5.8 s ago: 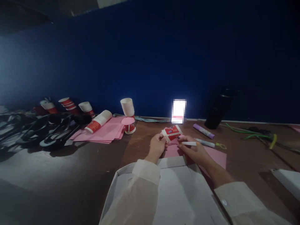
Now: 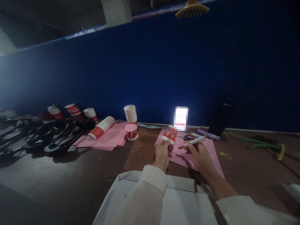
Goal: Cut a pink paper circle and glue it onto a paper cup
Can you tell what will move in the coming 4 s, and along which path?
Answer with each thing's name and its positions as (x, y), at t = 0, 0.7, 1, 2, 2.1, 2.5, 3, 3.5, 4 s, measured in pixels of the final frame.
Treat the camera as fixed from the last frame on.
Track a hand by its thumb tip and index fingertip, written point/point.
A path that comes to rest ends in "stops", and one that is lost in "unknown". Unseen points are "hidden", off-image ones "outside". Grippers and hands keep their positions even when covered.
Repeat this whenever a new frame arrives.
red and white paper cup: (170, 135) (183, 145) (183, 145) (180, 142) (180, 142) (180, 144) (182, 139) (195, 145) (174, 138)
white marker with orange end: (193, 142) (197, 141) (199, 140) (203, 140) (208, 142) (206, 143) (203, 142) (209, 145) (203, 145)
orange marker cap: (181, 147) (182, 143) (187, 146) (159, 136) (154, 137) (140, 134) stops
left hand: (171, 138)/(169, 141) (179, 147)/(178, 143) (186, 149)/(185, 152) (160, 137)/(163, 142) (155, 136)/(160, 142) (170, 140)/(173, 144) (184, 144)/(181, 147) (188, 149)/(190, 148) (175, 142)/(174, 138)
right hand: (188, 142)/(187, 144) (190, 140)/(190, 139) (190, 141)/(190, 144) (194, 138)/(196, 141) (196, 138)/(196, 140) (197, 138)/(197, 135) (197, 137)/(199, 136) (197, 137)/(195, 139) (200, 140)/(197, 135)

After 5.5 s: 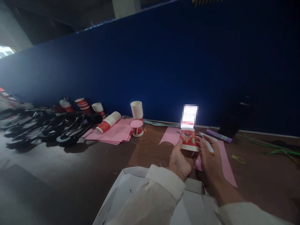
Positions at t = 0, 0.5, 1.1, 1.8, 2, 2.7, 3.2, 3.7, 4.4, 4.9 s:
red and white paper cup: (188, 139) (184, 139) (182, 138) (187, 140) (191, 143) (193, 146) (182, 139) (184, 138) stops
white marker with orange end: (207, 143) (212, 144) (207, 149) (211, 145) (210, 148) (210, 148) (211, 147) (205, 153) stops
left hand: (182, 137)/(188, 136) (178, 136)/(182, 136) (183, 138)/(183, 136) (175, 135)/(185, 137) (178, 136)/(190, 138) (179, 138)/(198, 138) (171, 135)/(184, 133) (181, 141)/(185, 135) (184, 140)/(185, 140) (185, 140)/(186, 141)
right hand: (201, 138)/(203, 135) (206, 139)/(206, 134) (198, 143)/(199, 135) (205, 138)/(205, 136) (201, 138)/(200, 137) (200, 139)/(194, 139) (204, 142)/(202, 135) (194, 145)/(195, 139) (192, 147)/(191, 142) (192, 145)/(193, 143)

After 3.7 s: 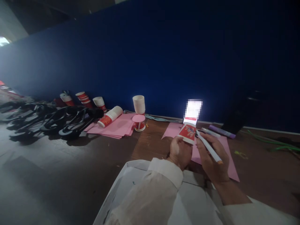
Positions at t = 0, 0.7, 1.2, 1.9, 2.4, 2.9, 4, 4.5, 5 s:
left hand: (184, 135)/(189, 130) (188, 135)/(188, 135) (189, 135)/(189, 136) (196, 140)/(196, 139) (197, 141)/(196, 140) (195, 141)/(196, 145) (197, 140)/(197, 143) stops
right hand: (198, 140)/(200, 134) (196, 142)/(195, 137) (196, 140)/(196, 138) stops

